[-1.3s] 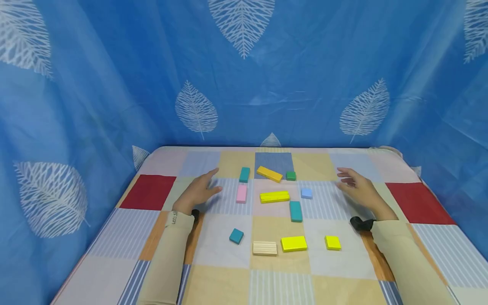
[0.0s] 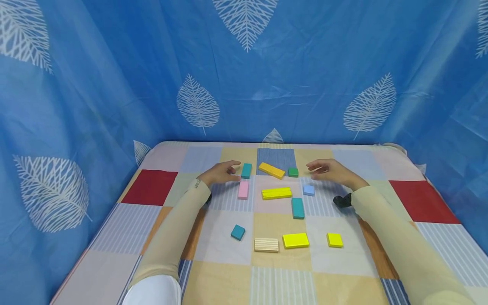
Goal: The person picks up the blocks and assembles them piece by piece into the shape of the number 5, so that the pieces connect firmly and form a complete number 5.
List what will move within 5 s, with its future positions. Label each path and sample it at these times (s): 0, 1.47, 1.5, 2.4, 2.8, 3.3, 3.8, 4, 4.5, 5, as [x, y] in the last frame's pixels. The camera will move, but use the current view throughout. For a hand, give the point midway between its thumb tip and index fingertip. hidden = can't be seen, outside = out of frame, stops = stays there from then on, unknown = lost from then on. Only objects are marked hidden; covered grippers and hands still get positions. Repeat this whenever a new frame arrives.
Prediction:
left hand: [242, 171] [246, 170] [246, 170] [246, 170] [246, 170] [246, 170] [245, 169] [246, 170] [251, 172] [254, 174]
right hand: [311, 172] [290, 169] [289, 169] [281, 175] [283, 173] [283, 173] stops

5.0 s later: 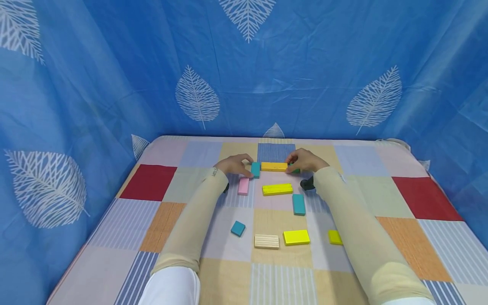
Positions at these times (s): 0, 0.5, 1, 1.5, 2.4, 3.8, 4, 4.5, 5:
left hand: [255, 170] [256, 169] [256, 169] [255, 169] [256, 169] [252, 165] [252, 168] [248, 178] [242, 183]
right hand: [288, 168] [288, 168] [288, 166] [297, 167] [297, 168] [298, 166] [297, 167] [290, 178] [290, 185]

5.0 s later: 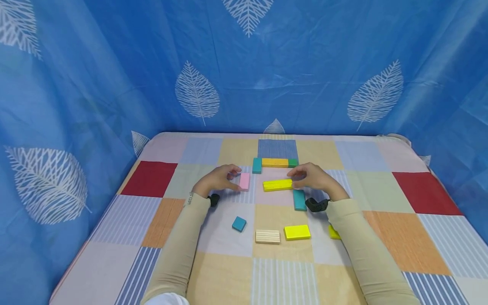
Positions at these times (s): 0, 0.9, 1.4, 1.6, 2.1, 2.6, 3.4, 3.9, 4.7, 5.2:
pink block: [244, 181] [249, 181] [252, 181] [254, 180] stops
left hand: [243, 180] [247, 181] [251, 181] [252, 181] [253, 180] [254, 180] [254, 181] [254, 181] [253, 178] [252, 184]

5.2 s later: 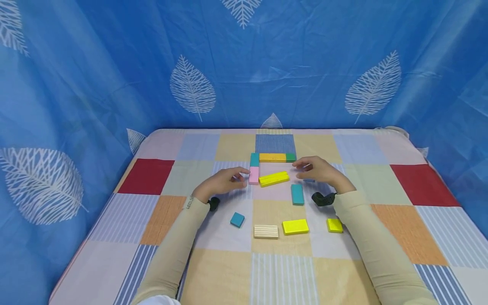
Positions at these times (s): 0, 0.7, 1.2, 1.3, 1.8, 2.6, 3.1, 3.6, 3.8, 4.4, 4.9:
small light blue block: hidden [308, 176] [308, 176] [309, 177] [308, 176] [305, 176] [303, 176] [300, 177] [298, 177] [295, 177] [294, 178]
left hand: [250, 180] [245, 194] [239, 212] [237, 215] [234, 218] stops
right hand: [296, 172] [310, 171] [315, 176] [315, 176] [315, 177] [312, 177] [309, 177] [306, 177] [305, 177] [302, 179] [301, 179]

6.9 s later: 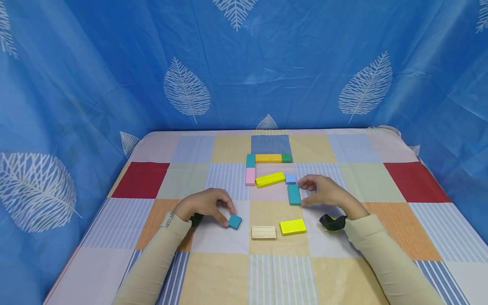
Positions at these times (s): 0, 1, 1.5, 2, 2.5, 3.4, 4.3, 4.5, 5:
right hand: [301, 196] [300, 195] [299, 195] [298, 199] [299, 200] [301, 198] [297, 208] [298, 216] [297, 229]

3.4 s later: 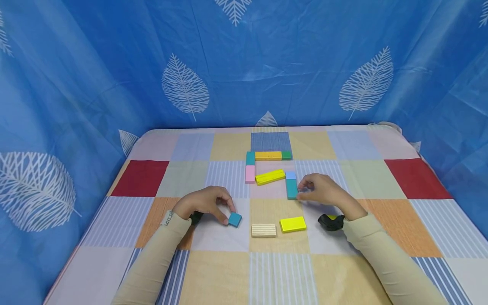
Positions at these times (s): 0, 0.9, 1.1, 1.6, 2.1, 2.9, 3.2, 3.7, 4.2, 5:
wide yellow block: [293, 225] [293, 225] [293, 225] [292, 224] [292, 222] [289, 215] [287, 212] [287, 209] stops
right hand: [301, 196] [296, 206] [298, 213] [297, 227] [296, 225] [294, 217] [293, 214] [293, 211] stops

